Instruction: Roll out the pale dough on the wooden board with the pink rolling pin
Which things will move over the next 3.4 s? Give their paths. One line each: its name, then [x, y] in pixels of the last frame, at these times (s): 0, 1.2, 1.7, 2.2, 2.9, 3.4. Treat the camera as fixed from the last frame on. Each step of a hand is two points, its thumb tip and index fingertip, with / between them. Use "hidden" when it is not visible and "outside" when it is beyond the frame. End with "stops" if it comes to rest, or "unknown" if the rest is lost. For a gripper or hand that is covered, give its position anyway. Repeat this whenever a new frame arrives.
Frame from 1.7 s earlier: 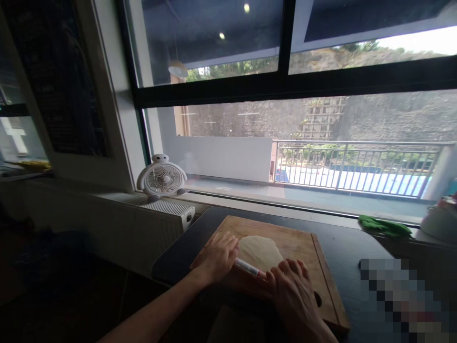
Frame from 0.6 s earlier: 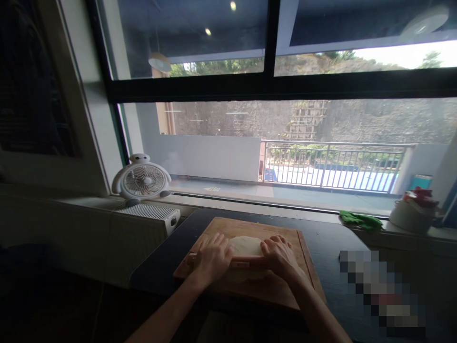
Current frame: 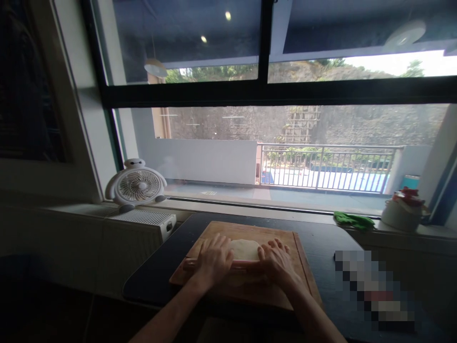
pink rolling pin: [232, 265] [232, 266] [228, 253] stops
left hand: [232, 249]/[233, 243] [243, 257]/[242, 248] [203, 254]/[206, 242] [200, 241]/[200, 235] [202, 246]/[198, 253] [214, 262]/[213, 256]
right hand: [262, 248]/[262, 252] [266, 252]/[261, 255] [262, 230]/[259, 235] [262, 235]/[259, 238] [261, 238]/[257, 243] [251, 231]/[248, 234]

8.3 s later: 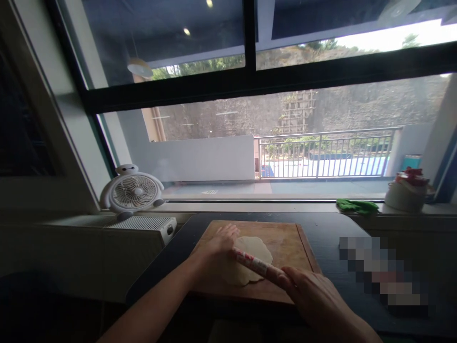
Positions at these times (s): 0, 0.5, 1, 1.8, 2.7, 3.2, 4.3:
pink rolling pin: [258, 267] [256, 275] [264, 258] [264, 258] [264, 279] [267, 266] [268, 277]
left hand: [235, 241]/[239, 235] [226, 251]/[229, 242] unknown
right hand: [284, 279]/[281, 287] [290, 291]/[281, 282] [292, 271]/[287, 265] [298, 268]/[286, 256] [303, 289]/[290, 270] [301, 277]/[290, 261] [302, 290]/[293, 277]

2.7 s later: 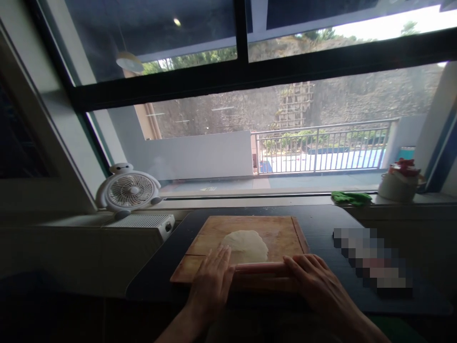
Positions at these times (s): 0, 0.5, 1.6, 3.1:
pink rolling pin: [258, 270] [262, 257] [263, 267] [240, 276]
left hand: [233, 270]/[234, 251] [241, 235]/[239, 227] [243, 249]/[245, 238] [221, 247]/[225, 234]
right hand: [296, 278]/[283, 260] [294, 266]/[283, 252] [295, 279]/[286, 267] [271, 309]/[255, 283]

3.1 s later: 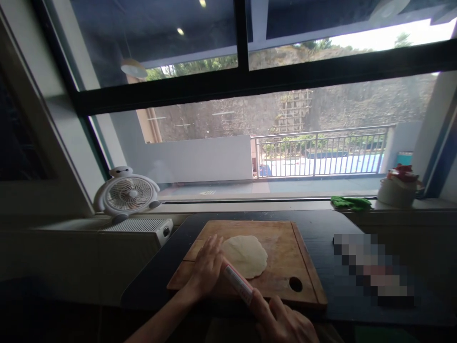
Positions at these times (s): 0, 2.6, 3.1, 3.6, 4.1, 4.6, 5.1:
pink rolling pin: [239, 283] [251, 268] [258, 267] [244, 268] [240, 254] [229, 275] [223, 262]
left hand: [221, 252]/[224, 238] [245, 236]/[246, 228] unknown
right hand: [271, 317]/[255, 290] [264, 305]/[253, 276] [261, 312]/[251, 281] [246, 292]/[244, 269] [241, 219]/[238, 215] [254, 239]/[252, 235] [241, 228]/[241, 232]

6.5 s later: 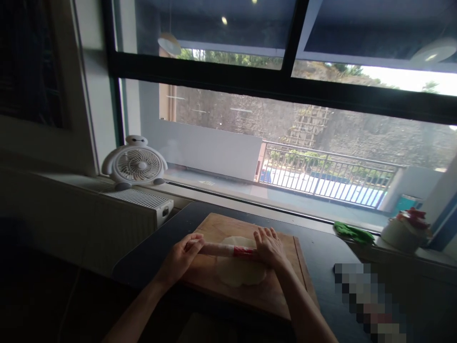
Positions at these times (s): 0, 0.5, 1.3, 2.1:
pink rolling pin: [226, 251] [225, 258] [225, 250] [222, 259]
left hand: [202, 242]/[204, 238] [200, 240]/[203, 240] [201, 241]/[205, 244] [200, 283]/[203, 266]
right hand: [257, 239]/[256, 233] [258, 249]/[260, 241] [253, 226]/[252, 227] [238, 216]/[238, 216]

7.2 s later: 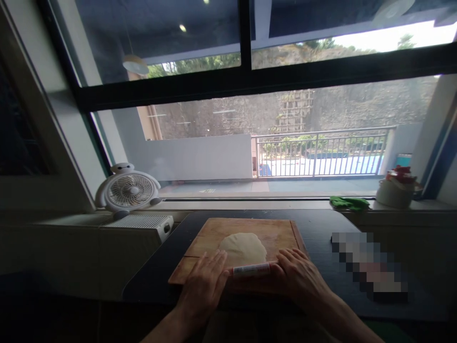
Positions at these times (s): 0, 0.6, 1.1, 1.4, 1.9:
pink rolling pin: [251, 271] [253, 274] [250, 245] [248, 258] [248, 238]
left hand: [227, 272]/[230, 253] [233, 273]/[236, 259] [234, 226]/[235, 221] [232, 248]/[234, 241] unknown
right hand: [275, 263]/[276, 265] [277, 262]/[273, 250] [266, 221]/[267, 226] [264, 244]/[265, 243] [252, 212]/[256, 220]

